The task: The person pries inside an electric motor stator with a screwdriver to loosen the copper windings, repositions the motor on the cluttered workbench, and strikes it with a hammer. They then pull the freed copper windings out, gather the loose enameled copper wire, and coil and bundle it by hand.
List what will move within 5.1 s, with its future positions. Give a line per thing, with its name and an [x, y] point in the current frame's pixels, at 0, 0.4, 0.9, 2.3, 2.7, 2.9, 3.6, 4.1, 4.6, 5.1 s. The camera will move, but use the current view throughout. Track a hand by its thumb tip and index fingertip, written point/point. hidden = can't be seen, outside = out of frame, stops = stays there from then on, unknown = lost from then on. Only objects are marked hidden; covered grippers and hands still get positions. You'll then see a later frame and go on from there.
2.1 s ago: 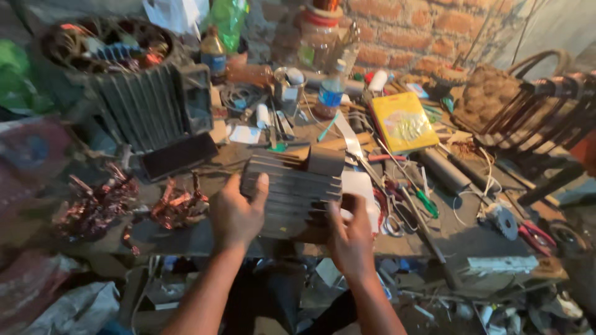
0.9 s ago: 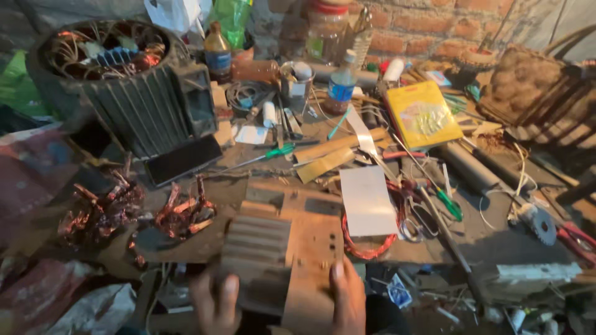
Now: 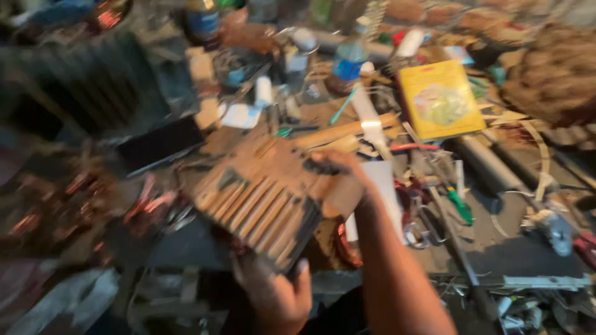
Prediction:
small rusty finned motor stator: [268, 197] [269, 199] [280, 194] [262, 188] [259, 188] [257, 186] [270, 191] [270, 188] [268, 190] [265, 186]
steel-handled mallet with red faces: [453, 237] [453, 237] [453, 237] [453, 237] [453, 237] [453, 237] [446, 208] [308, 289] [295, 288] [297, 272]
left hand: [305, 266]/[265, 236] [190, 209]/[179, 193] [230, 174]/[230, 159] [253, 238]/[199, 197] [257, 243]/[240, 231] [262, 240]/[240, 238] [260, 257]/[241, 221] [255, 254]/[236, 226] [257, 254]/[219, 212] [252, 250]/[223, 227]
right hand: [327, 158]/[329, 165] [382, 222]/[381, 213] [254, 294]/[321, 224] [258, 264]/[265, 264] [262, 264]/[268, 264] [261, 261]/[269, 264] [453, 230]/[462, 224] [329, 320]/[327, 299] [313, 322]/[308, 293] [314, 321]/[308, 285]

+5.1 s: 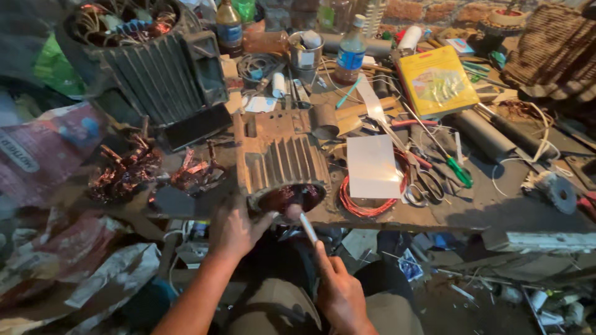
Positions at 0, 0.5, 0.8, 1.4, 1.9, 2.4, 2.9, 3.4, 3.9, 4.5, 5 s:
steel-handled mallet with red faces: [311, 234] [311, 237] [307, 239] [302, 245] [293, 242] [310, 240] [313, 266] [310, 247] [313, 245] [370, 275] [451, 216]
left hand: [272, 214]/[247, 195] [272, 217]/[243, 182] [255, 224]/[240, 186] [263, 215]/[237, 178] [248, 223]/[237, 221] [266, 213]/[247, 189] [276, 201]/[252, 174] [277, 199]/[250, 171] [271, 208]/[248, 176] [291, 237]/[278, 220] [306, 233]/[294, 200]
right hand: [328, 279]/[321, 244] [318, 270]/[318, 243] [295, 276]/[291, 263] [292, 270]/[285, 255] [292, 276]/[285, 265] [315, 272]/[307, 259] [353, 273]/[331, 246] [350, 261]/[333, 234] [329, 273]/[326, 260] [386, 297]/[384, 283] [457, 246]/[461, 237]

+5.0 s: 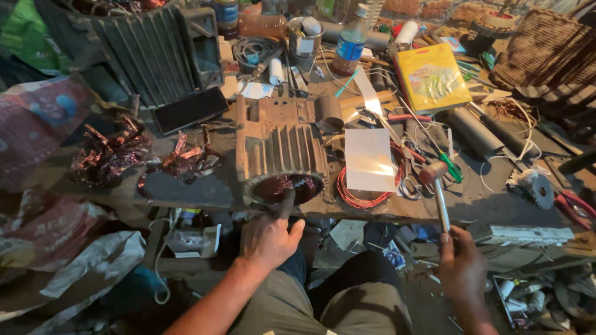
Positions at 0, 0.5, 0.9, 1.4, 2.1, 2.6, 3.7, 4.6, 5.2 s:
steel-handled mallet with red faces: [442, 209] [444, 168] [448, 157] [471, 162] [480, 177] stops
long green-handled screwdriver: [435, 147] [435, 147] [435, 147] [432, 147] [345, 272] [308, 255] [319, 256] [434, 171] [441, 166]
left hand: [301, 224]/[289, 190] [300, 228]/[286, 226] [299, 235]/[284, 231] [303, 234]/[290, 231] [315, 240]/[309, 220] [304, 225]/[302, 234] [302, 223]/[296, 212] [266, 159]/[245, 138] [246, 126]/[237, 109]
right hand: [445, 238]/[448, 230] [449, 203]/[455, 191] [446, 170]/[444, 171] [443, 171]/[452, 164] [348, 319]/[346, 281] [319, 311]/[318, 273] [332, 302]/[329, 268] [437, 184]/[448, 167] [342, 91]/[317, 106]

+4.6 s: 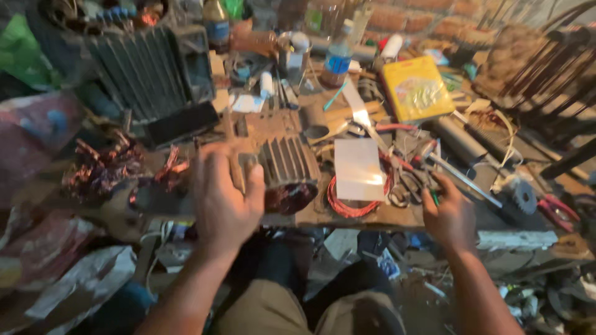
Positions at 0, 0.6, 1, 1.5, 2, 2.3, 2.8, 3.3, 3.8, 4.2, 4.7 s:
small rusty finned motor stator: [272, 163] [271, 163] [286, 177] [257, 185] [239, 196] [243, 196] [253, 194] [236, 193] [244, 208] [253, 232] [255, 188]
left hand: [255, 171]/[235, 151] [236, 138]/[227, 123] [270, 126]/[264, 125] [287, 115]/[266, 121] [273, 120]/[258, 125] [274, 120]/[258, 126] [283, 121]/[264, 127] [214, 163]/[219, 165] [201, 199]/[200, 202] [195, 214]/[194, 218] [209, 168]/[207, 168]
right hand: [424, 191]/[434, 175] [330, 104]/[306, 118] [342, 199]/[344, 179] [279, 266]/[290, 224] [297, 243]/[294, 215] [295, 244]/[291, 216] [291, 253]/[286, 216] [332, 204]/[337, 165] [317, 191]/[311, 175] [311, 184]/[322, 182] [335, 205]/[328, 173]

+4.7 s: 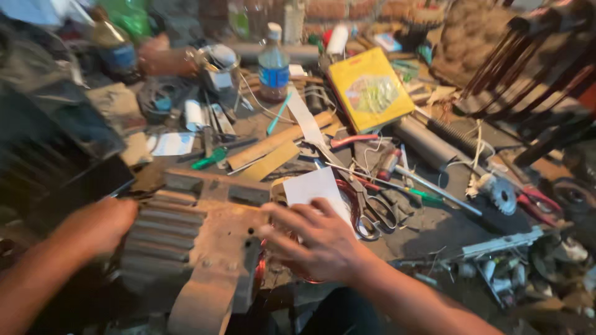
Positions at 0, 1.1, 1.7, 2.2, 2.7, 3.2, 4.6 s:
small rusty finned motor stator: [197, 244] [224, 230] [225, 226] [202, 235] stops
coil of red enameled copper wire: [340, 205] [325, 219] [316, 230] [351, 273] [371, 297] [382, 301] [364, 305]
left hand: [139, 227]/[139, 225] [232, 174]/[212, 166] [230, 169]/[211, 162] [237, 219]/[227, 196] [325, 308]/[321, 282] [317, 300]/[326, 294] [330, 312]/[329, 280]
right hand: [290, 256]/[272, 226] [331, 200]/[309, 175] [354, 198]/[337, 179] [389, 265]/[382, 249] [440, 306]/[430, 297] [452, 316]/[434, 301] [407, 317]/[382, 298]

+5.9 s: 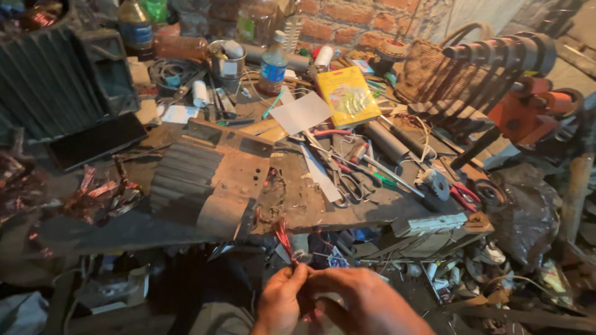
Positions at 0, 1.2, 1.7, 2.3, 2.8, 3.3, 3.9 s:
coil of red enameled copper wire: [293, 265] [275, 258] [273, 263] [267, 266] [277, 251] [264, 258] [287, 260]
left hand: [299, 263]/[312, 271] [273, 260]/[283, 267] [265, 259]/[282, 269] [271, 249]/[283, 264] [281, 244]/[293, 266] [256, 225]/[267, 247] [245, 248]/[261, 275]
right hand: [321, 308]/[310, 298] [332, 279]/[345, 278] outside [277, 326]/[266, 317] outside/[274, 307] outside/[259, 319] [253, 333]/[256, 316]

